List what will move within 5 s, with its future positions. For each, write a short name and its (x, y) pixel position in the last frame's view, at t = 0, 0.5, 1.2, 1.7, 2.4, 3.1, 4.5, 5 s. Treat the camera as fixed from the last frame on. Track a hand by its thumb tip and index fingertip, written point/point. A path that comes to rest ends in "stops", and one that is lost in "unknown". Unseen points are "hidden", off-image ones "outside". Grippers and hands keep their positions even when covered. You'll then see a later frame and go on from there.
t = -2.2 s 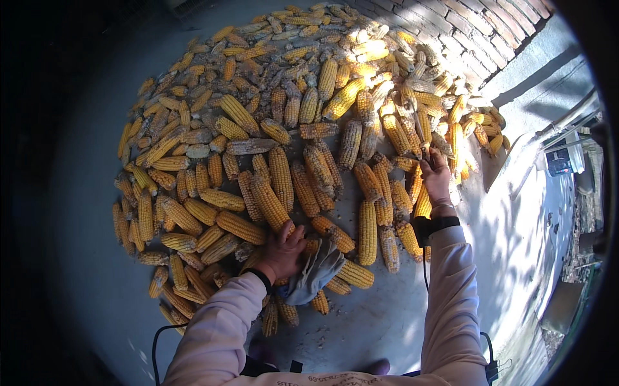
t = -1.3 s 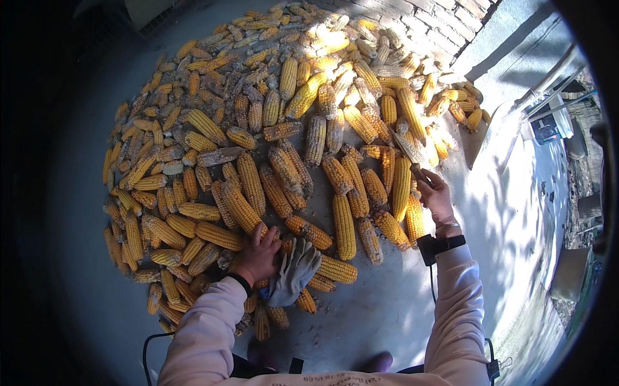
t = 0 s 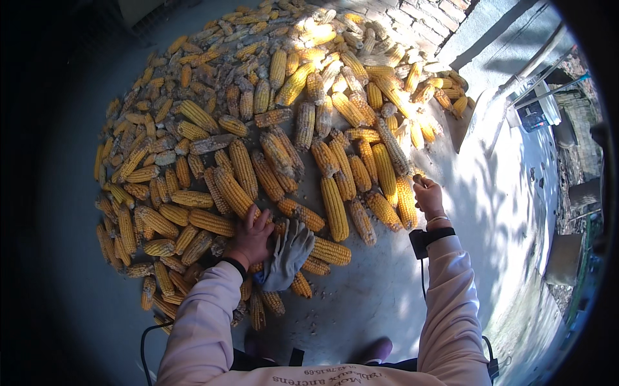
wooden-handled screwdriver: (416, 174) (392, 222) (339, 265) (332, 282) (328, 284) stops
orange corn cob: (212, 223) (212, 223) (212, 223) (221, 222) (314, 232) stops
yellow corn cob: (192, 199) (192, 199) (192, 199) (192, 199) (195, 198) (229, 209) (235, 232) (235, 232)
mottled yellow corn cob: (160, 247) (160, 247) (160, 247) (160, 247) (160, 247) (160, 247) (160, 249) (211, 220)
left hand: (273, 240)/(270, 227) (274, 237)/(271, 222) (241, 262)/(231, 245) (223, 221)/(224, 210) (200, 216)/(191, 198) (205, 214)/(206, 208) (173, 240)/(174, 228) (198, 231)/(196, 214)
right hand: (416, 185)/(415, 180) (398, 247)/(401, 232) (342, 286)/(348, 273) (340, 294)/(348, 288) (333, 291)/(339, 285) (334, 296)/(333, 293) (329, 300)/(334, 297) (328, 302)/(332, 300)

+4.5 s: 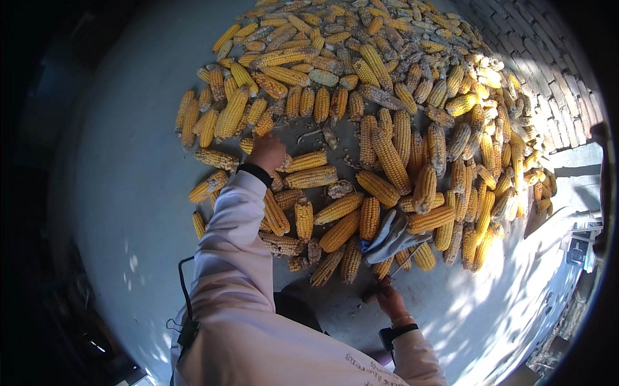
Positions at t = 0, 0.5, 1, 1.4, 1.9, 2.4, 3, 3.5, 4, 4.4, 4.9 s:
grey work glove: hidden hidden hidden hidden (382, 257) (394, 269) (406, 290) (393, 295) (397, 304) (423, 296) (418, 293)
mottled yellow corn cob: (266, 152) (354, 162) (414, 189) stops
yellow corn cob: (311, 177) (311, 177) (319, 172) (336, 152) (445, 196) stops
long orange corn cob: hidden hidden hidden hidden (295, 221) (295, 221) (295, 221) (299, 216) (293, 198) (401, 166) (438, 155)
long orange corn cob: hidden hidden hidden hidden hidden hidden (260, 208) (284, 204) (273, 191) (384, 175) (393, 174)
patchy orange corn cob: (208, 186) (208, 186) (208, 186) (208, 186) (208, 186) (208, 186) (247, 171) (302, 141) stops
short yellow corn cob: hidden hidden hidden hidden hidden (308, 173) (346, 164) stops
left hand: (281, 153)/(288, 143) (333, 162)/(336, 146) (311, 183)/(325, 158) (351, 157)/(347, 131) (280, 159)/(275, 144) (284, 172)/(277, 160) (254, 175)/(246, 160) (303, 212)/(297, 185) (298, 186)/(283, 165) (395, 158)/(386, 143) (375, 249)/(377, 242)
right hand: (379, 291)/(380, 290) (376, 292)/(377, 293) (380, 287)/(385, 282) (383, 267)/(400, 257) (387, 260)/(389, 257) (407, 276)/(407, 272) (427, 286)/(428, 282) (411, 292)/(410, 288) (409, 303)/(408, 300) (436, 298)/(435, 294) (427, 293)/(430, 291)

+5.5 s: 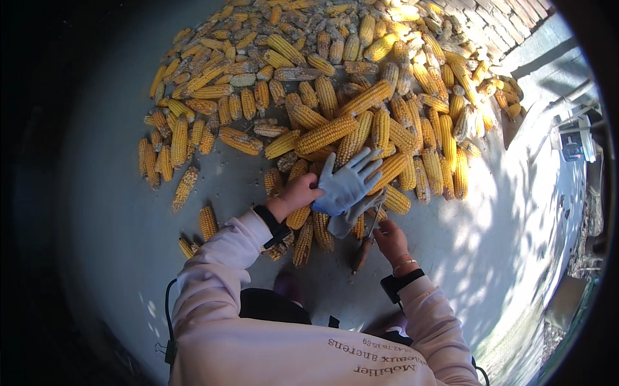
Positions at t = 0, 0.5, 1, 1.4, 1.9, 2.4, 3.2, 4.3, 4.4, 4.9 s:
wooden-handled screwdriver: (369, 237) (366, 242) (368, 241) (371, 236) (367, 235) (383, 236) (380, 223) outside hidden hidden
blue and grey work glove: (344, 183) (352, 186) (353, 185) (352, 190) (347, 191) (325, 189) (333, 197) (390, 348) outside hidden
left hand: (324, 190)/(320, 186) (339, 193)/(330, 188) (340, 194)/(332, 190) (341, 198)/(330, 192) (333, 195)/(328, 191) (312, 187)/(306, 187) (322, 204)/(325, 194) outside/(362, 354) outside unknown
right hand: (374, 229)/(379, 224) (366, 230)/(372, 234) (368, 227)/(372, 233) (373, 229)/(374, 231) (363, 234)/(365, 237) (373, 232)/(370, 234) (367, 223)/(365, 220) (423, 360)/(401, 365) outside unknown

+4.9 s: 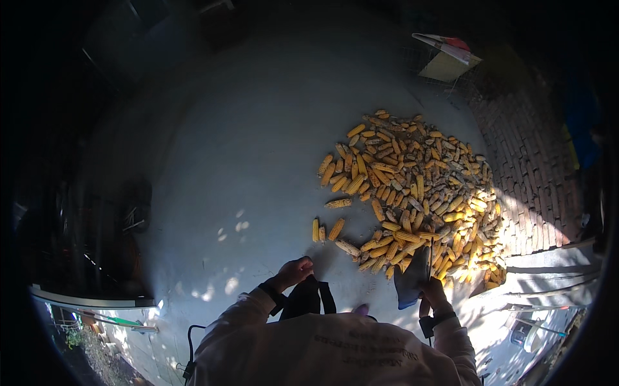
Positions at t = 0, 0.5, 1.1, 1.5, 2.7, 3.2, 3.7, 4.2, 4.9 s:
wooden-handled screwdriver: (428, 275) hidden hidden hidden hidden hidden (303, 93) (250, 133) (217, 242)
blue and grey work glove: (412, 277) (384, 229) (357, 152) (345, 122) (373, 87) (369, 75) (318, 93) (262, 122) (245, 232)
white and red woven sack: (447, 56) (447, 56) (447, 56) (447, 56) (447, 56) (469, 56) (449, 81) (369, 140) (330, 200)
left hand: (312, 270)/(310, 265) (230, 234)/(229, 233) (227, 165)/(227, 164) (240, 113)/(239, 115) (414, 51)/(420, 53) (449, 39)/(449, 37) (401, 48)/(401, 45) (381, 78)/(380, 75) (351, 110)/(349, 101)
right hand: (419, 284)/(419, 285) (389, 236)/(390, 240) (363, 158)/(361, 163) (348, 126)/(349, 127) (371, 88)/(372, 87) (364, 75)/(366, 76) (310, 91)/(311, 93) (254, 125)/(250, 139) (221, 236)/(240, 261)

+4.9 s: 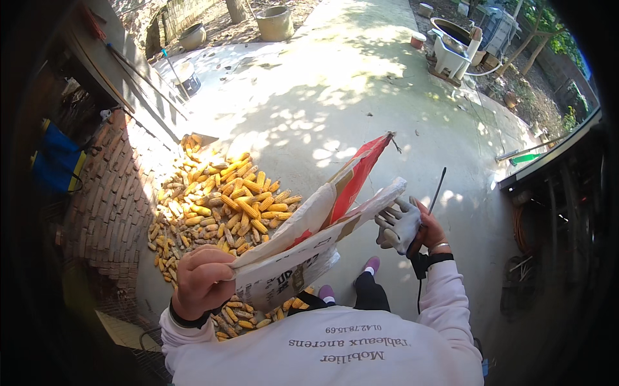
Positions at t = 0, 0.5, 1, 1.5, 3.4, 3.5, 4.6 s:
wooden-handled screwdriver: (428, 214) (376, 102) (322, 57) (310, 10) (314, 52) (313, 50) (275, 107)
blue and grey work glove: (399, 225) (358, 120) (313, 74) (307, 24) (308, 43) (307, 41) (279, 111)
white and red woven sack: (305, 236) (307, 114) (271, 96) (288, 46) (281, 49) (280, 46) (259, 121)
left hand: (235, 271)/(230, 271) (260, 126)/(258, 112) (223, 91)/(219, 87) (302, 135)/(300, 135) (289, 40)/(290, 38) (287, 36)/(288, 33) (260, 147)/(259, 146)
right hand: (423, 215)/(408, 198) (369, 104)/(359, 106) (315, 62)/(314, 64) (308, 16)/(307, 15) (312, 52)/(311, 51) (312, 48)/(310, 48) (277, 105)/(272, 108)

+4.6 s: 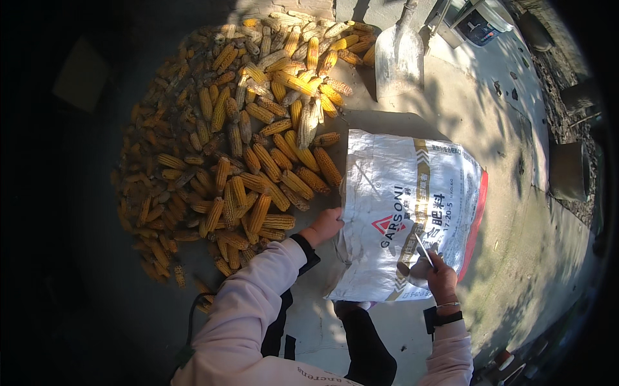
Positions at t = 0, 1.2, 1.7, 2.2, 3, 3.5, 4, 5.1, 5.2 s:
wooden-handled screwdriver: (430, 262) (363, 221) (420, 219) (417, 213) (394, 217) (394, 215) (392, 212) (384, 213) (383, 214)
blue and grey work glove: (419, 271) (358, 246) hidden hidden hidden hidden hidden hidden hidden
white and red woven sack: (406, 217) (383, 217) (386, 200) (388, 196) (379, 193) (376, 189) stops
short orange corn cob: hidden hidden (300, 109) (300, 109) (300, 109) (301, 106) (365, 215) hidden hidden
short yellow corn cob: hidden hidden hidden (278, 91) (278, 91) (278, 91) (278, 91) (297, 134) (305, 133)
left hand: (344, 222)/(348, 217) (347, 225)/(354, 221) (334, 177)/(335, 171) (340, 164)/(345, 154) (307, 125)/(305, 124) (305, 118)/(306, 114) (288, 111)/(290, 100) (297, 153)/(292, 139) (311, 150)/(305, 128)
right hand: (432, 268)/(430, 253) (351, 227)/(352, 225) (407, 223)/(407, 227) (405, 215)/(404, 218) (381, 219)/(383, 225) (380, 219)/(380, 224) (378, 220)/(378, 224) (371, 219)/(371, 223) (370, 220)/(371, 224)

